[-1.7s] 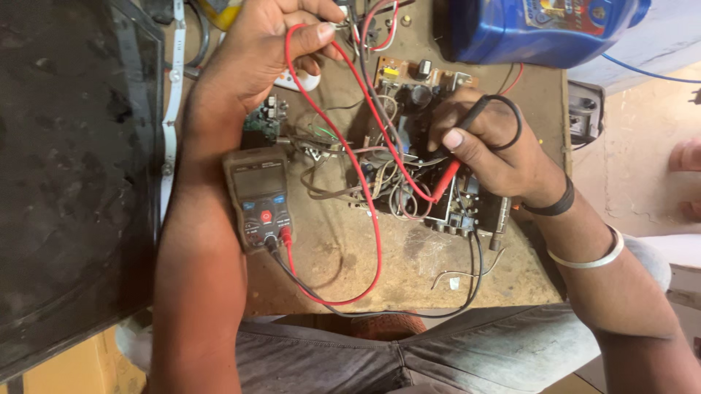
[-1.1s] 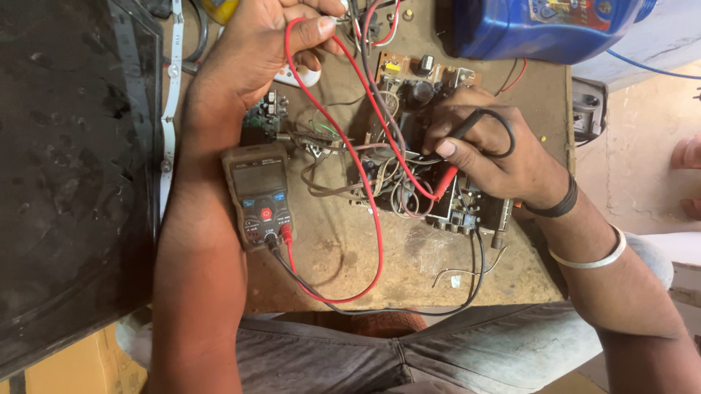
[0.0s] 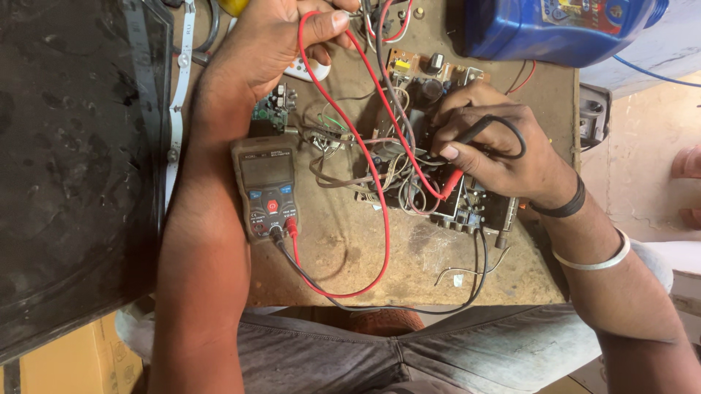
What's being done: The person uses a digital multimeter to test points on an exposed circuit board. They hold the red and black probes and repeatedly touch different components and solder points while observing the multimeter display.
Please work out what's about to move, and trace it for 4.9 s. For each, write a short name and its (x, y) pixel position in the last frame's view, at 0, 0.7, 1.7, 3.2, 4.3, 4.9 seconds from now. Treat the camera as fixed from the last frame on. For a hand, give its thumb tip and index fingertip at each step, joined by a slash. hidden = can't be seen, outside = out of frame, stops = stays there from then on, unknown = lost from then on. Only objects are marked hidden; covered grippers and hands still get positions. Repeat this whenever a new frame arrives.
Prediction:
black multimeter probe: (467, 135) (466, 136) (488, 121) (496, 125) (513, 121) (516, 99)
left hand: (342, 17)/(349, 8) (339, 17)/(342, 27) (345, 15)/(352, 3) (345, 17)/(349, 3) (342, 17)/(347, 5) (345, 18)/(354, 7)
right hand: (442, 153)/(444, 147) (439, 153)/(440, 145) (458, 131)/(460, 132) (460, 136)/(457, 140) (482, 126)/(475, 133) (486, 107)/(477, 117)

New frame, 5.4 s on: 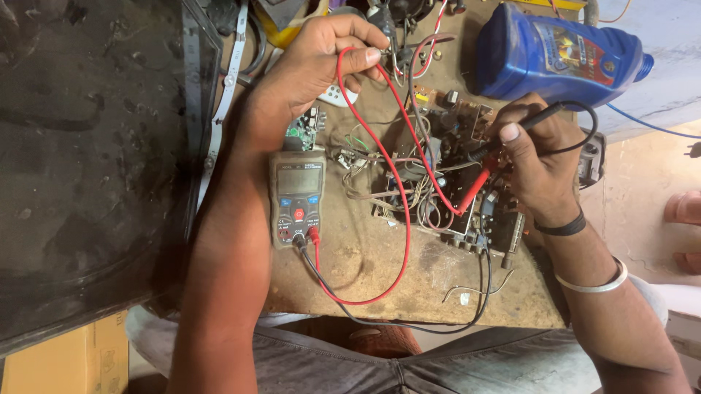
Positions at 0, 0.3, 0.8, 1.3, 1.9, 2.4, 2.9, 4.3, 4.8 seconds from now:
black multimeter probe: (526, 124) (525, 126) (535, 117) (529, 123) (505, 138) (494, 139) (506, 129) (500, 135) (526, 132)
right hand: (504, 126)/(502, 139) (502, 128)/(498, 141) (514, 121)/(506, 128) (505, 126)/(502, 133) (476, 140)/(485, 138) (464, 148)/(471, 143) (474, 135)/(481, 135) (472, 141)/(479, 139) (495, 132)/(499, 133)

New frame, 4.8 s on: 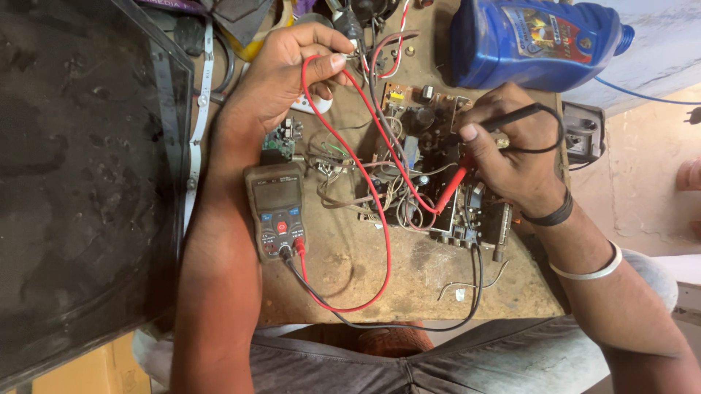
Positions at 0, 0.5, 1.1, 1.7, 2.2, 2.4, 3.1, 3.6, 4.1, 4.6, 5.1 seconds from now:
black multimeter probe: (496, 123) (493, 121) (481, 122) (483, 120) (476, 121) (476, 121) (475, 119) (470, 123) (462, 138) (472, 128) (511, 103)
right hand: (464, 126)/(470, 126) (461, 125)/(465, 124) (452, 132)/(461, 128) (454, 128)/(461, 132) (449, 132)/(453, 131) (449, 131)/(453, 130) (448, 127)/(454, 128) (443, 133)/(447, 134) (434, 147)/(440, 143) (444, 137)/(450, 134) (486, 102)/(486, 115)

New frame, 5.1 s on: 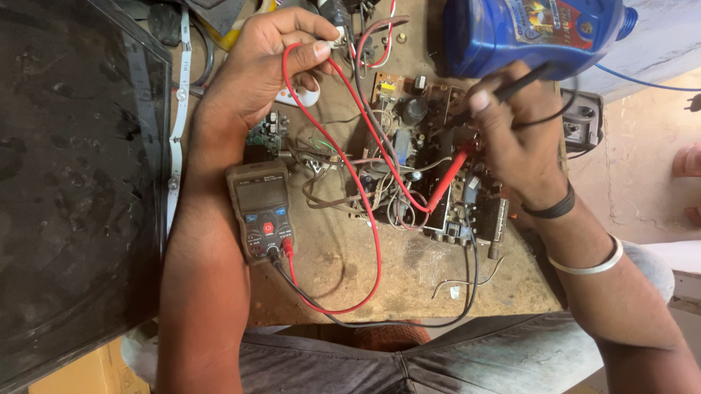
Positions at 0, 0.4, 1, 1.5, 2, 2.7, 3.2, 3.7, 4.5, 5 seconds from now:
black multimeter probe: (504, 93) (508, 96) (483, 104) (483, 104) (479, 112) (462, 111) (481, 104) (468, 113) (472, 112) (467, 119)
right hand: (479, 93)/(479, 107) (482, 96)/(478, 109) (452, 110)/(459, 114) (455, 110)/(463, 106) (452, 116)/(458, 113) (448, 115)/(457, 114) (453, 107)/(461, 108) (443, 122)/(451, 114) (444, 118)/(452, 118) (438, 127)/(446, 124)

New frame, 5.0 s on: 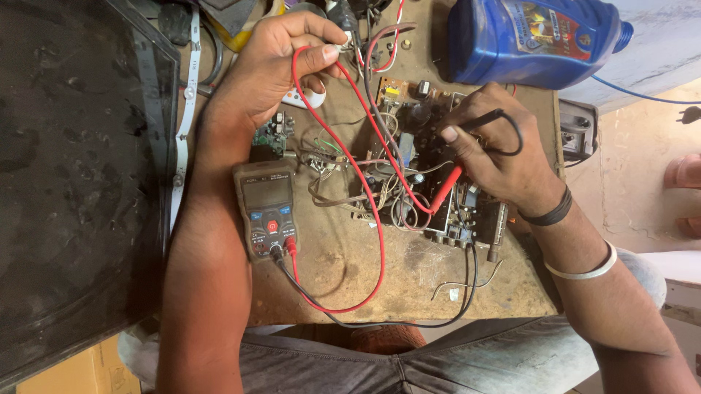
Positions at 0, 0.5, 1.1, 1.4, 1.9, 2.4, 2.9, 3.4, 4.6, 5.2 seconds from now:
black multimeter probe: (472, 125) (497, 100) (493, 95) (506, 95) (503, 98) (511, 90) (502, 95) (497, 96) (500, 97) (529, 83)
right hand: (443, 132)/(451, 129) (469, 103)/(470, 115) (465, 104)/(473, 109) (475, 97)/(476, 108) (474, 99)/(472, 112) (486, 93)/(489, 98) (478, 96)/(481, 103) (472, 100)/(473, 99) (474, 98)/(474, 93) (511, 81)/(509, 86)

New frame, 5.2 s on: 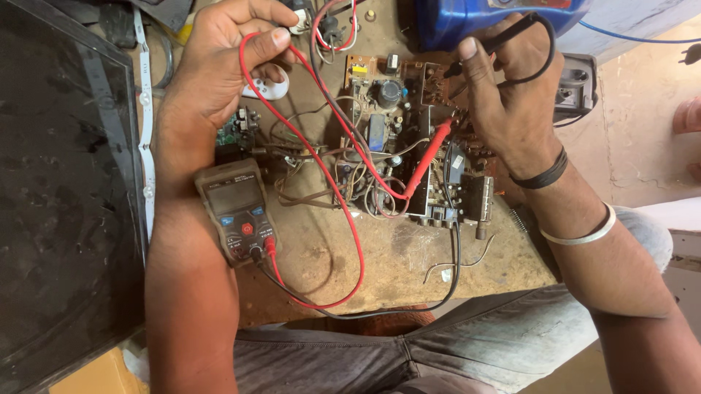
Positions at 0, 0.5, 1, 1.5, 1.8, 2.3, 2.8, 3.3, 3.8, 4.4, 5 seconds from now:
black multimeter probe: (492, 45) (483, 46) (469, 68) (447, 85) (441, 89) stops
right hand: (471, 45)/(472, 51) (462, 49)/(465, 50) (439, 73)/(445, 80) (415, 96)/(420, 101) (408, 101)/(414, 102) (405, 103)/(410, 99) stops

